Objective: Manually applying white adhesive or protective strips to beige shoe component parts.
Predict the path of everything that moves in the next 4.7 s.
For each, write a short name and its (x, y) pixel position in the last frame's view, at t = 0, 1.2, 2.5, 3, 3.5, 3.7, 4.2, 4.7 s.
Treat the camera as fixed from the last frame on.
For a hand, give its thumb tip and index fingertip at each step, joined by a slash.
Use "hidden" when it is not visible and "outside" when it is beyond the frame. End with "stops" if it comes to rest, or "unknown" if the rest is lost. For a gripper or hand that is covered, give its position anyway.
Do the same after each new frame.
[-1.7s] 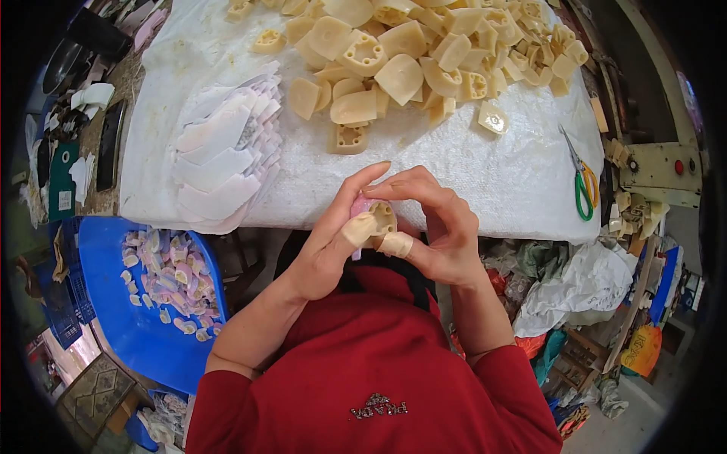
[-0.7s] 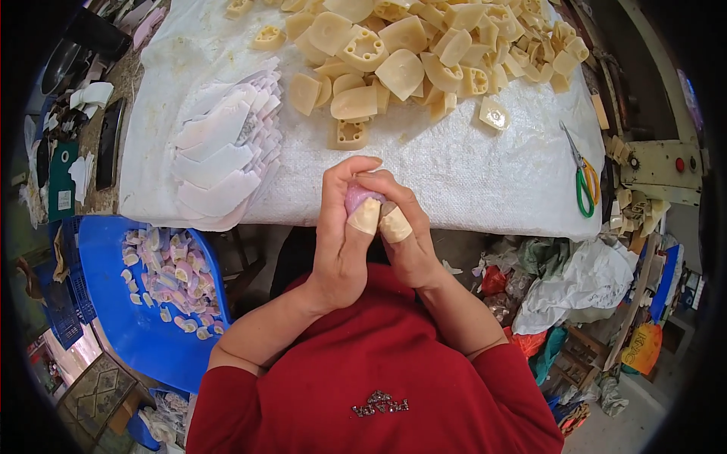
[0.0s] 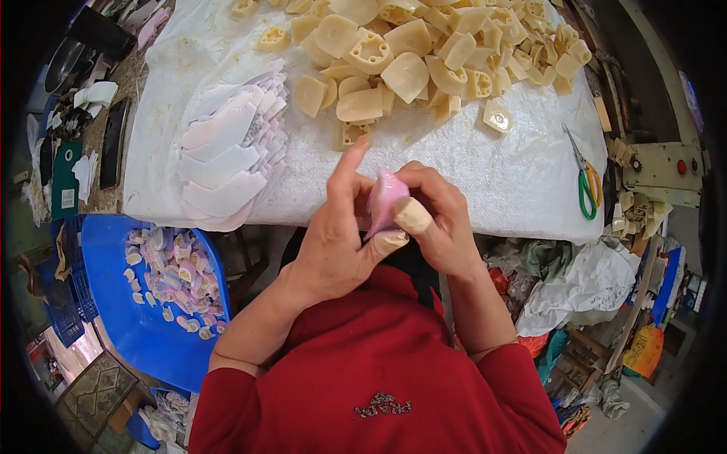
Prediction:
beige plastic heel block: (498, 118) (498, 118) (498, 118) (498, 118) (496, 119) (500, 136) (389, 201) (375, 208)
curved white strip with purple glitter face: (219, 168) (219, 168) (220, 169) (300, 187) (353, 170) (347, 169) (340, 179) (327, 190)
left hand: (409, 239)/(365, 149) (402, 207)/(379, 184) (190, 205)/(163, 166) (313, 226)/(330, 186) (342, 175)/(365, 159) (333, 169)/(362, 155) (337, 188)/(376, 170) (342, 205)/(370, 177)
right hand: (387, 209)/(384, 183) (403, 170)/(385, 174) (269, 187)/(242, 181) (382, 197)/(369, 185) (507, 138)/(504, 103) (510, 156)/(506, 121) (395, 202)/(414, 183) (383, 209)/(391, 196)

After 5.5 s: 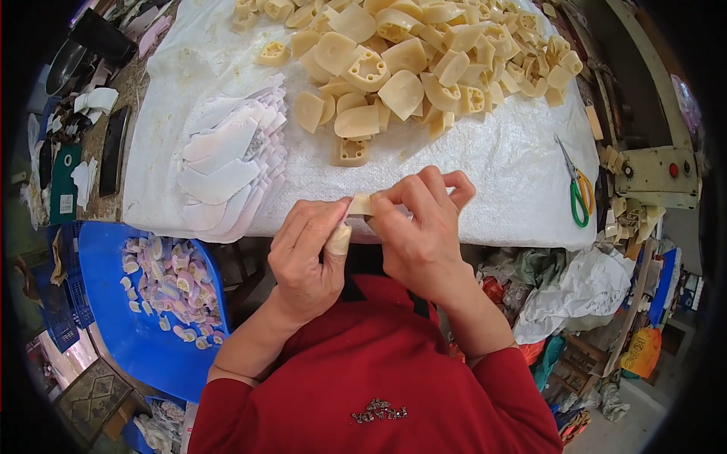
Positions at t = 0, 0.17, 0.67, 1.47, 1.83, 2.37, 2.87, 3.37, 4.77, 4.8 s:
beige plastic heel block: (363, 207) (368, 205) (369, 232) (369, 240) (380, 228) (382, 244) (371, 217) (387, 220) (393, 254) (392, 254)
curved white strip with purple glitter face: (346, 212) (349, 214) (364, 216) (389, 218) (377, 218) (370, 240) (368, 215) (374, 218) hidden hidden
left hand: (346, 222)/(348, 201) (351, 221)/(351, 200) (372, 230)/(357, 230) (368, 254)/(364, 250) (372, 243)/(374, 246) (372, 246)/(359, 247) (368, 219)/(357, 210) (383, 223)/(373, 217) (380, 247)/(379, 185) (375, 244)/(375, 184)
right hand: (386, 223)/(379, 210) (388, 216)/(379, 206) (382, 250)/(369, 240) (421, 216)/(401, 209) (405, 227)/(382, 213) (392, 246)/(380, 211) (399, 208)/(382, 186) (385, 218)/(392, 210) (370, 227)/(364, 234) (369, 229)/(361, 230)

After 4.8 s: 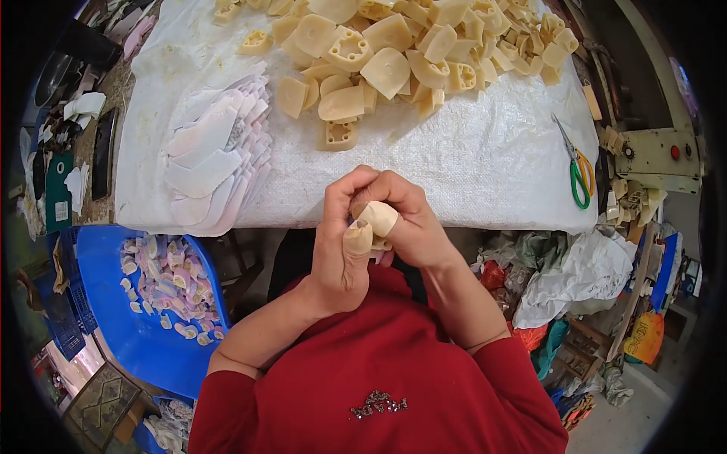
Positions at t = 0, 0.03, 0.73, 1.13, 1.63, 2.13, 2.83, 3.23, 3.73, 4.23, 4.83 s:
beige plastic heel block: (378, 239) (377, 239) (352, 195) (359, 197) (358, 212) (365, 212) (345, 194) (169, 247) hidden hidden hidden
curved white strip with purple glitter face: hidden hidden (333, 191) (356, 192) (352, 229) (371, 229) (360, 185) (177, 243) hidden hidden hidden
curved white strip with purple glitter face: hidden hidden hidden hidden hidden hidden hidden hidden (204, 160) (241, 136) (325, 174)
left hand: (365, 233)/(365, 168) (360, 229)/(362, 167) (299, 194)/(338, 138) (387, 242)/(334, 145) (343, 226)/(357, 180) (379, 218)/(354, 192) (359, 196)/(326, 179) (188, 242)/(152, 239) (168, 235)/(156, 219) (219, 229)/(209, 208) (319, 220)/(334, 178)
right hand: (358, 212)/(352, 219) (357, 214)/(349, 216) (384, 179)/(347, 158) (362, 203)/(363, 177) (371, 184)/(370, 193) (382, 185)/(362, 191) (370, 184)/(359, 154) (270, 367)/(249, 328) (242, 183)/(217, 171) (313, 145)/(302, 133) (392, 186)/(389, 176)

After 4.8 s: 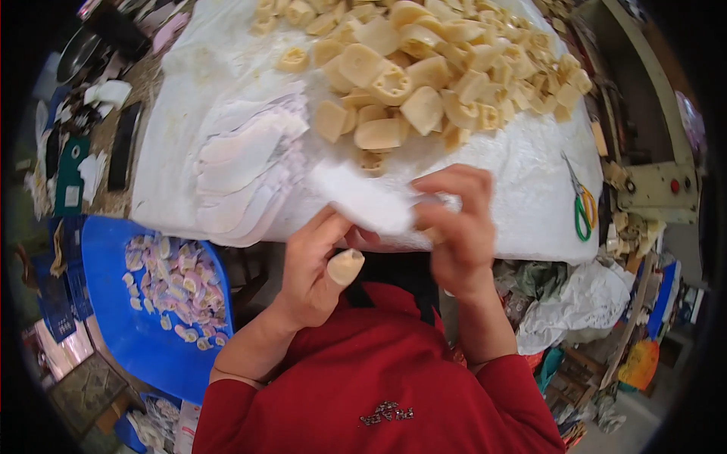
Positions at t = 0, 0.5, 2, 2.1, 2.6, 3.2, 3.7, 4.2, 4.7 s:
curved white strip with purple glitter face: (366, 201) (362, 188) (378, 186) (374, 188) (363, 205) (354, 211) (370, 213) (383, 231) (374, 250)
beige plastic heel block: (457, 137) (459, 143) (477, 185) (476, 187) (402, 235) (396, 225) (382, 214) (397, 231) (390, 234)
left hand: (355, 242)/(369, 204) (356, 189)/(380, 175) (367, 190)/(389, 175) (362, 191)/(383, 174) (357, 226)/(389, 195) (360, 228)/(385, 200) (367, 226)/(371, 204) (385, 238)/(385, 221) (385, 243)/(379, 237)
right hand: (420, 216)/(421, 207) (460, 160)/(457, 133) (483, 197)/(477, 167) (483, 199)/(480, 168) (407, 230)/(419, 222) (403, 224)/(408, 216) (404, 230)/(400, 217) (398, 245)/(402, 231) (411, 245)/(400, 234)

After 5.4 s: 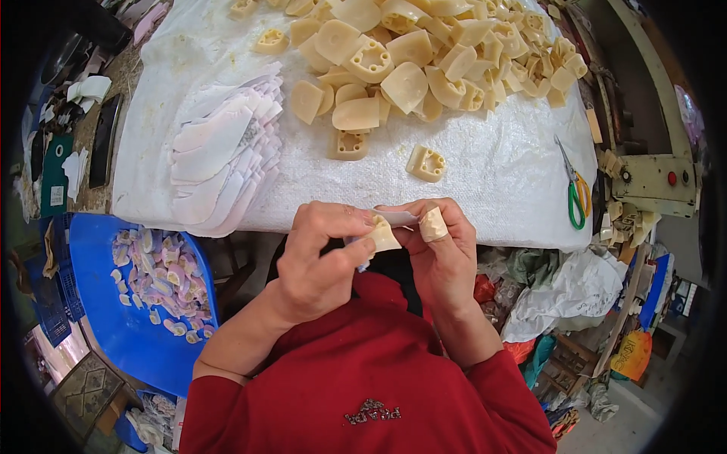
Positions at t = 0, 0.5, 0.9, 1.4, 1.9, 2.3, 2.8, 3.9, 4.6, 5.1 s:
curved white strip with purple glitter face: (393, 218) (382, 204) (380, 236) (367, 210) (393, 226) (378, 220) (373, 213) (355, 207) (360, 241) (378, 242)
beige plastic heel block: (381, 234) (379, 211) (382, 235) (383, 211) (386, 221) (398, 207) (378, 234) (361, 208) (366, 223) (370, 225)
left hand: (366, 248)/(366, 248) (363, 225)/(368, 226) (368, 240)/(369, 245) (378, 218)/(372, 202) (380, 221)/(373, 214) (374, 245)/(383, 219) (353, 224)/(369, 168) (385, 253)/(334, 146) (354, 239)/(376, 194) (391, 228)/(363, 198)
right hand: (433, 216)/(408, 212) (413, 207)/(386, 200) (388, 235)/(382, 201) (387, 214)/(388, 199) (391, 217)/(396, 204) (395, 223)/(407, 168) (394, 206)/(373, 196) (362, 221)/(378, 179) (378, 207)/(377, 202) (380, 204)/(368, 197)

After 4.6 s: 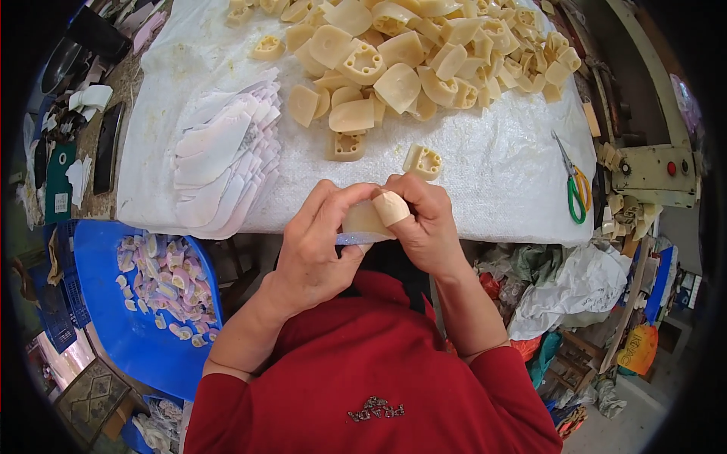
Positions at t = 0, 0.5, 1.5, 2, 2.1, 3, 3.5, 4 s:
curved white strip with purple glitter face: (359, 238) (377, 238) (147, 280) hidden hidden hidden hidden hidden
beige plastic heel block: (365, 220) (369, 223) (144, 283) hidden hidden hidden hidden hidden
beige plastic heel block: (423, 162) (423, 162) (423, 162) (423, 162) (429, 161) (475, 156) (371, 215) (365, 208)
curved white strip: hidden hidden (202, 257) (210, 254) (231, 279) (333, 184) (317, 182) (309, 191)
left hand: (353, 236)/(373, 191) (389, 225)/(360, 196) (157, 275)/(135, 275) (230, 249)/(235, 246) (246, 275)/(257, 270) (351, 183)/(375, 172) (331, 199)/(365, 179) (329, 203)/(364, 190)
right hand: (375, 204)/(374, 199) (377, 201)/(366, 195) (273, 189)/(251, 174) (318, 189)/(307, 174) (366, 174)/(361, 159) (478, 166)/(483, 142) (378, 216)/(389, 200) (374, 210)/(377, 198)

